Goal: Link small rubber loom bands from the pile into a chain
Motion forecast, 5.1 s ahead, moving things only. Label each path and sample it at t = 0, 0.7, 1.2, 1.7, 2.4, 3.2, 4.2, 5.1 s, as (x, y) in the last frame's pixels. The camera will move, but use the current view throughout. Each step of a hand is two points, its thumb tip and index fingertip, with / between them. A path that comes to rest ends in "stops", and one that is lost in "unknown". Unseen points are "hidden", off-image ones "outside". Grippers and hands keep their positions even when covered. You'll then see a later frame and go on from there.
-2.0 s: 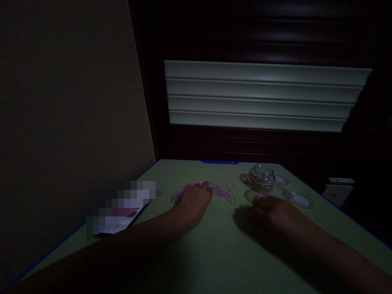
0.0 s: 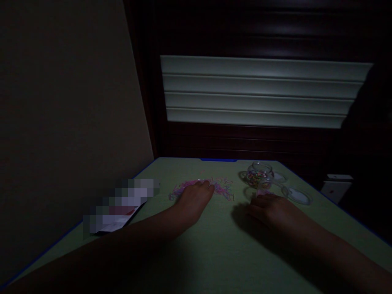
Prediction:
small pink loom band: hidden hidden hidden hidden (237, 205) (239, 207) (266, 183) hidden
left hand: (202, 195)/(210, 192) (204, 196)/(209, 195) (204, 195)/(210, 196) (223, 201)/(224, 203) (232, 212)/(236, 214) (233, 214)/(239, 216) stops
right hand: (251, 215)/(251, 219) (251, 216)/(251, 221) (251, 215)/(250, 219) (253, 211)/(251, 215) (251, 214)/(248, 218) (251, 216)/(247, 220) (277, 189)/(271, 192) (283, 192)/(275, 195)

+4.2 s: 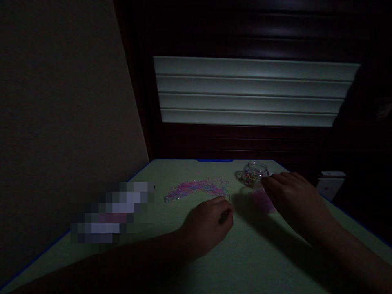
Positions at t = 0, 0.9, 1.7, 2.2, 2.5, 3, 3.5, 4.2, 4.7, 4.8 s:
left hand: (229, 215)/(234, 217) (229, 215)/(233, 218) (225, 210)/(228, 214) (206, 193)/(208, 197) (206, 191)/(208, 192) (202, 190)/(207, 190) (201, 192)/(206, 193) (204, 195)/(209, 195) (227, 213)/(228, 216) (228, 215)/(229, 218)
right hand: (271, 188)/(266, 191) (278, 191)/(270, 194) (254, 202)/(251, 206) (252, 208)/(250, 213) (251, 208)/(250, 214) (251, 207)/(250, 214) (252, 208)/(250, 214) (251, 207)/(251, 214) (251, 208)/(247, 213) (249, 209)/(247, 215)

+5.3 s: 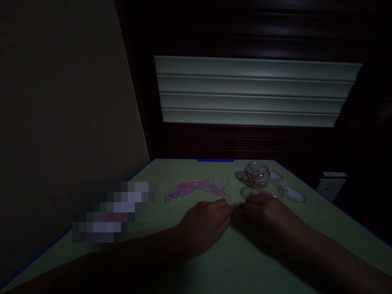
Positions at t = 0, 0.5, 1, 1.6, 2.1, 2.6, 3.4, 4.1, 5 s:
small pink loom band: (234, 209) (236, 208) (239, 205) (250, 191) (268, 185) hidden hidden hidden hidden
left hand: (229, 217)/(228, 221) (230, 217)/(229, 221) (230, 215)/(231, 217) (228, 213)/(231, 216) (227, 216)/(228, 219) (227, 216)/(229, 219) (226, 213)/(227, 217) (205, 193)/(205, 197) (205, 193)/(206, 195)
right hand: (244, 217)/(243, 223) (246, 215)/(244, 222) (249, 211)/(246, 218) (258, 197)/(258, 203) (280, 191)/(273, 195) (282, 192)/(273, 195) (254, 205)/(248, 209) (254, 212)/(247, 217) (253, 213)/(246, 218)

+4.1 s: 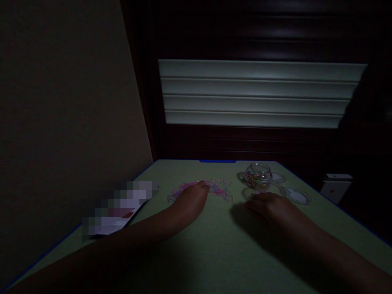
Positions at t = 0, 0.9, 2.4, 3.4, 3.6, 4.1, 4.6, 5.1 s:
left hand: (207, 193)/(208, 197) (208, 193)/(209, 195) (212, 193)/(215, 193) (217, 191)/(219, 192) (216, 193)/(219, 195) (217, 195)/(220, 196) (217, 193)/(220, 194) (219, 192)/(221, 192)

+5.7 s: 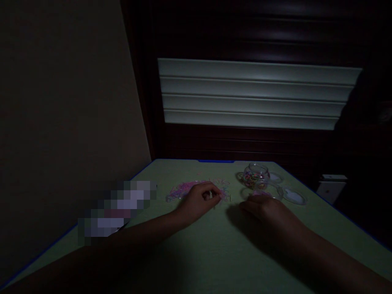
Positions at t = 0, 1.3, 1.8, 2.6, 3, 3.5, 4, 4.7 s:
small pink loom band: (221, 196) (225, 201) (226, 201) (233, 199) (244, 189) (257, 184) (267, 182) hidden
left hand: (220, 197)/(222, 197) (224, 199)/(225, 200) (224, 201)/(226, 201) (225, 201)/(227, 203) (224, 202)/(225, 204) stops
right hand: (248, 212)/(244, 219) (230, 209)/(230, 214) (231, 208)/(229, 214) (242, 205)/(236, 206) (251, 197)/(245, 194) (268, 190)/(261, 189) (277, 189)/(273, 191) (282, 191)/(274, 191)

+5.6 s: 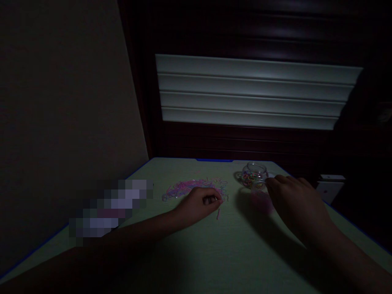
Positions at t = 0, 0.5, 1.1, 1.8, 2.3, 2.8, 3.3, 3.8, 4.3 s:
small pink loom band: (218, 215) (218, 215) (218, 215) (218, 215) (217, 210) (222, 204) (224, 201) (225, 202) (227, 204)
left hand: (221, 202)/(222, 205) (220, 204)/(222, 208) (218, 209)/(219, 212) (217, 218)/(219, 217) (214, 210)/(218, 217) (220, 204)/(223, 208) (222, 201)/(225, 204) (224, 203)/(226, 207) (225, 205)/(227, 209)

